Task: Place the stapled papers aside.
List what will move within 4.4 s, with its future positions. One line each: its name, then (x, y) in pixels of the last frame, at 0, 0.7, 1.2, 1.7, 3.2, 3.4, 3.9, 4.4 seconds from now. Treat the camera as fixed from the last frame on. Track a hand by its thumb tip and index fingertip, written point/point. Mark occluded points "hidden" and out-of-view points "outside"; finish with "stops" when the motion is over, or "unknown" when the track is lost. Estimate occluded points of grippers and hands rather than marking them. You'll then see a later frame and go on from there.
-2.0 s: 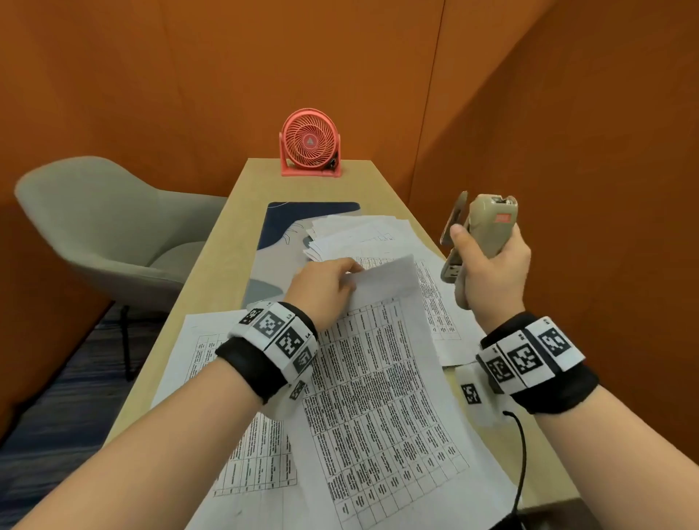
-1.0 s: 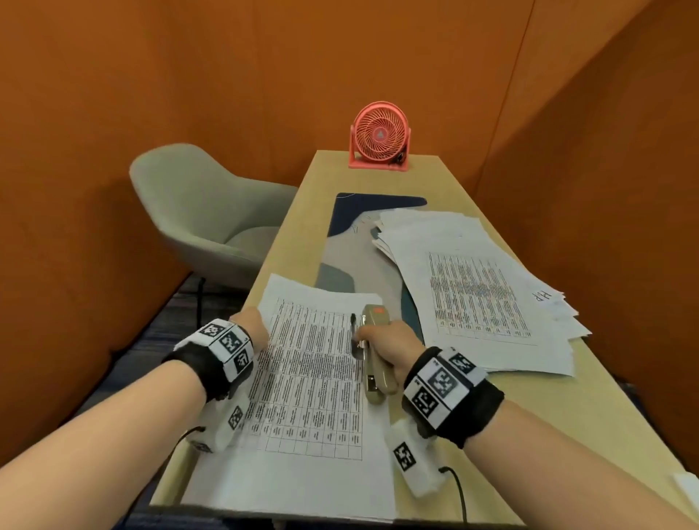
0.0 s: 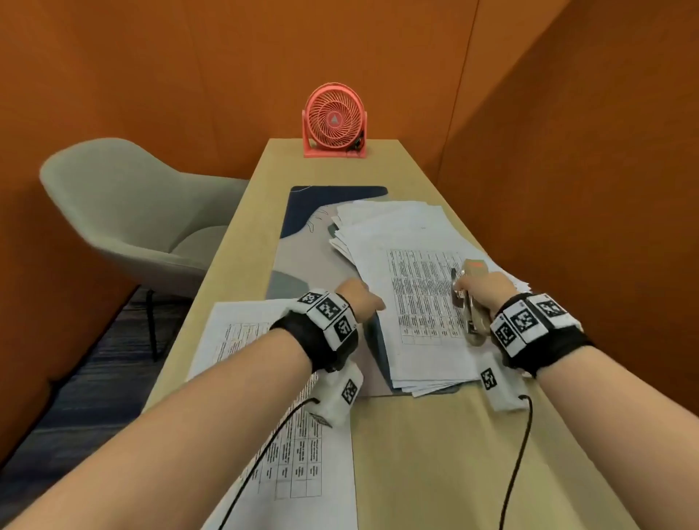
beige stapler: (473, 299) (497, 312) (513, 295) (530, 311) (439, 336) (438, 332) (461, 319) (497, 302)
set of printed sheets: (426, 295) (454, 290) (450, 296) (457, 377) (501, 489) (502, 491) (521, 483) (546, 436)
left hand: (382, 306)/(374, 306) (402, 309)/(389, 311) (395, 296)/(349, 266) (371, 300)/(354, 308) (395, 319)/(400, 319) (400, 317)/(405, 318) (416, 317)/(430, 315) (428, 310)/(448, 298)
right hand: (456, 295)/(464, 298) (478, 298)/(490, 307) (490, 286)/(497, 285) (501, 314)/(503, 302) (410, 340)/(417, 285) (409, 336)/(418, 278) (423, 321)/(475, 243) (459, 298)/(523, 232)

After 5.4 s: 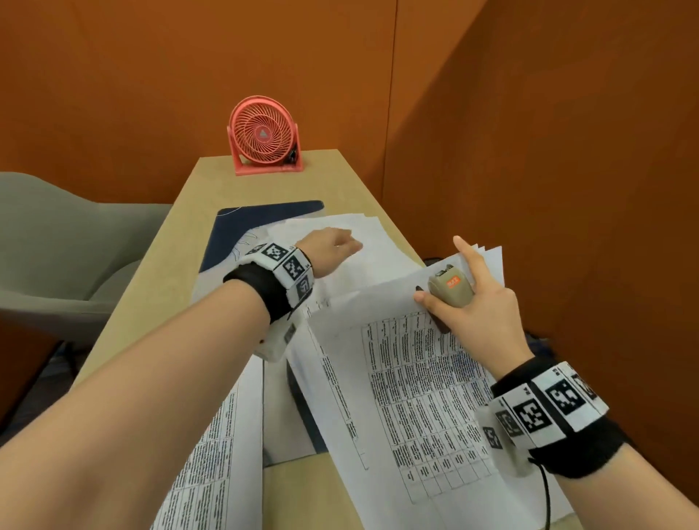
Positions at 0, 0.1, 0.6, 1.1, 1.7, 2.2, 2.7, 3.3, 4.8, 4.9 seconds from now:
beige stapler: (450, 293) (437, 294) (347, 398) (351, 499) (321, 527) (318, 525) (340, 487) outside (418, 378) hidden
set of printed sheets: (426, 399) (422, 403) (390, 521) outside outside outside outside outside (367, 518) (369, 514)
left hand: (359, 244)/(359, 245) (381, 225)/(384, 255) (311, 412)/(323, 399) (294, 457)/(301, 453) (300, 472)/(320, 473) (300, 470)/(313, 493) (300, 473)/(304, 477) (268, 475)/(299, 487) (269, 430)/(283, 423) (270, 429)/(283, 419)
right hand: (416, 290)/(453, 232) (404, 292)/(441, 233) (307, 402)/(321, 314) (299, 459)/(290, 388) (287, 516)/(275, 403) (283, 518)/(280, 436) (303, 471)/(313, 400) outside (408, 369)/(401, 332) (383, 356)/(383, 325)

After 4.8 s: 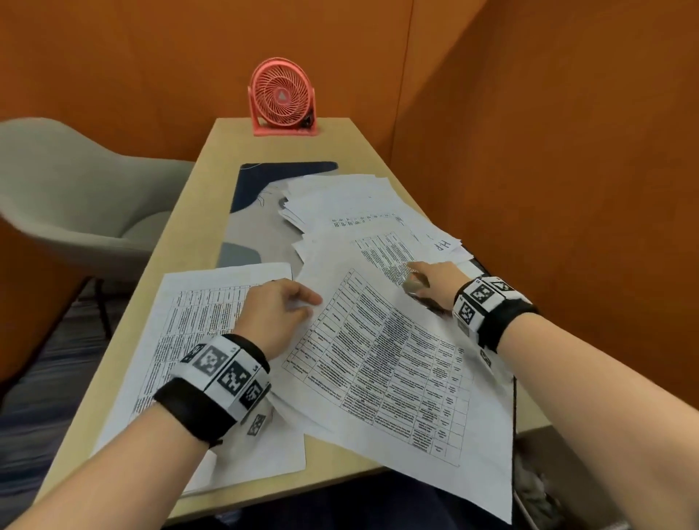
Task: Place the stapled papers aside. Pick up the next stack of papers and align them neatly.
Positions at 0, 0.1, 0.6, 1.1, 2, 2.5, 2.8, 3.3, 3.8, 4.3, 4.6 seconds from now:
beige stapler: (421, 287) hidden hidden hidden hidden hidden hidden (418, 299) (418, 299) (418, 299) (434, 294)
set of printed sheets: (380, 366) (382, 362) (383, 365) (399, 370) (394, 363) (396, 355) (354, 236) (302, 236) (316, 241) (333, 268) (332, 311)
left hand: (309, 306)/(320, 300) (310, 306)/(321, 296) (313, 304)/(321, 275) (334, 306)/(337, 281) (325, 288)/(336, 265) (317, 278)/(327, 243) (232, 207)/(229, 194) (214, 177)/(207, 159) (228, 158)/(228, 134) (265, 191)/(268, 173) (286, 250)/(276, 232)
right hand: (412, 287)/(407, 261) (394, 272)/(393, 252) (386, 279)/(390, 281) (380, 278)/(376, 239) (380, 258)/(391, 266) (384, 278)/(384, 261) (420, 157)/(416, 145) (363, 200)/(356, 178) (389, 177)/(385, 154) (392, 183)/(384, 166) (422, 297)/(427, 276)

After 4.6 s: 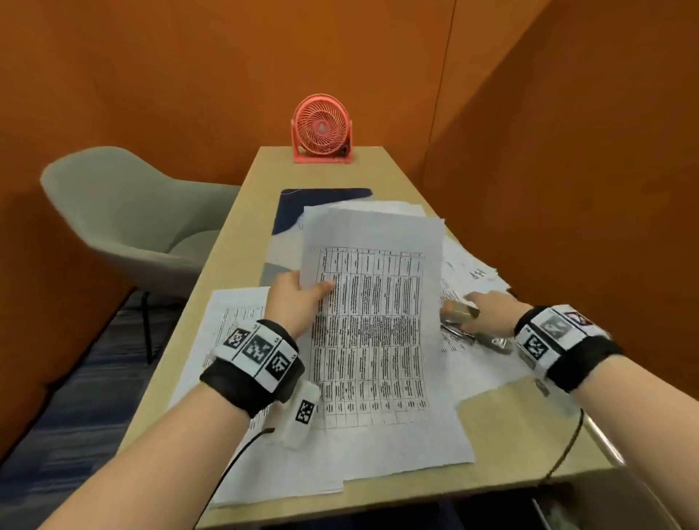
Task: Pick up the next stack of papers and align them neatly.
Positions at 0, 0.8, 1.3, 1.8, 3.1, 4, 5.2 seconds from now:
beige stapler: (472, 322) (532, 167) (491, 184) (500, 195) (318, 331) (444, 310) (427, 305)
set of printed sheets: (371, 333) (387, 340) (397, 345) (395, 350) (258, 374) (244, 373) (244, 373)
set of printed sheets: (464, 344) (464, 344) (464, 344) (464, 344) (464, 344) (407, 293) (430, 395)
left hand: (332, 274)/(323, 256) (348, 281)/(348, 278) (357, 281)/(363, 288) (355, 285)/(363, 287) (218, 322)/(207, 326) (367, 275)/(354, 281) (342, 323)/(347, 325)
right hand: (458, 325)/(463, 304) (515, 161)/(534, 161) (465, 187)/(487, 181) (476, 196)/(516, 154) (307, 307)/(321, 301) (433, 300)/(448, 277) (408, 323)/(410, 300)

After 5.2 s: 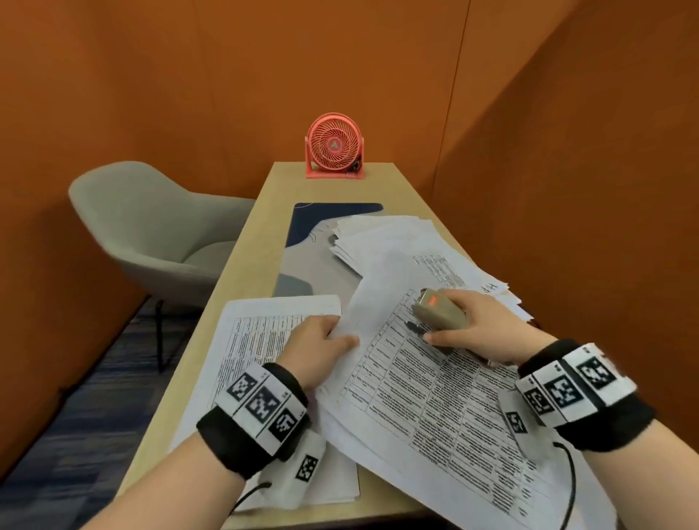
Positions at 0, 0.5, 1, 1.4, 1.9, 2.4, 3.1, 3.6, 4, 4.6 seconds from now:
beige stapler: (440, 317) (396, 360) (398, 347) (397, 335) (391, 347) (386, 360) (416, 381) (631, 400) outside outside
set of printed sheets: (448, 399) (458, 420) (458, 405) (456, 395) (441, 383) (444, 374) (443, 410) (481, 426) (508, 431) (499, 430)
left hand: (355, 333)/(360, 336) (357, 373)/(370, 351) (371, 349)/(378, 357) (375, 345)/(386, 353) (364, 339)/(376, 346) (367, 344)/(375, 352) (369, 353)/(379, 351) (356, 347)/(356, 310) (351, 356)/(372, 351) (367, 353)/(386, 339)
right hand: (420, 335)/(422, 313) (379, 367)/(389, 334) (370, 356)/(392, 343) (365, 344)/(395, 336) (362, 354)/(383, 336) (368, 358)/(381, 339) (370, 356)/(388, 352) (575, 360)/(595, 363) outside outside

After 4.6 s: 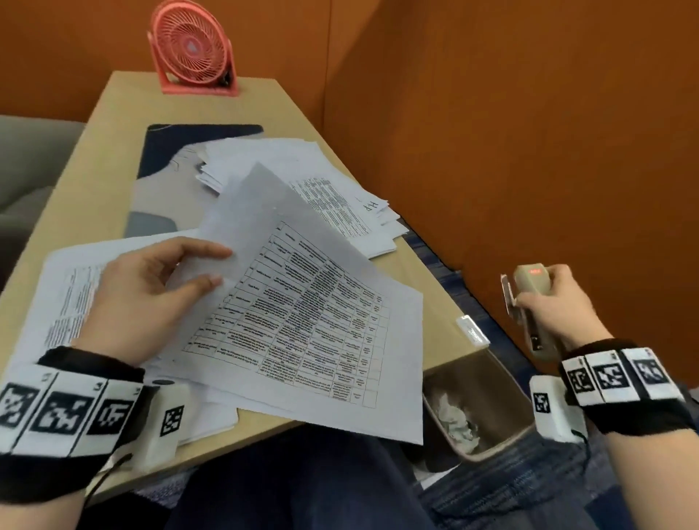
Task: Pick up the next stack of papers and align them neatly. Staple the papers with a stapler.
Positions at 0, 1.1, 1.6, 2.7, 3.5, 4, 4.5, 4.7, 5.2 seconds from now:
beige stapler: (533, 306) hidden hidden (368, 279) (368, 279) (368, 279) (378, 261) (375, 131) (279, 91)
set of printed sheets: (300, 315) (288, 346) (296, 357) (245, 225) (265, 267) (276, 326) (274, 335) (281, 336) (293, 342)
left hand: (222, 279)/(234, 258) (204, 261)/(221, 252) (227, 268)/(234, 252) (136, 143)/(123, 111) (158, 127)/outside (208, 182)/(218, 190) (223, 192)/(232, 198) (235, 193)/(242, 196) (263, 191)/(270, 197)
right hand: (515, 296)/(533, 276) (310, 240)/(310, 236) (289, 248)/(295, 226) (313, 175)/(309, 145) (307, 215)/(290, 188) (327, 217)/(321, 230) (367, 258)/(384, 249) (366, 120)/(385, 126) (285, 120)/(319, 111)

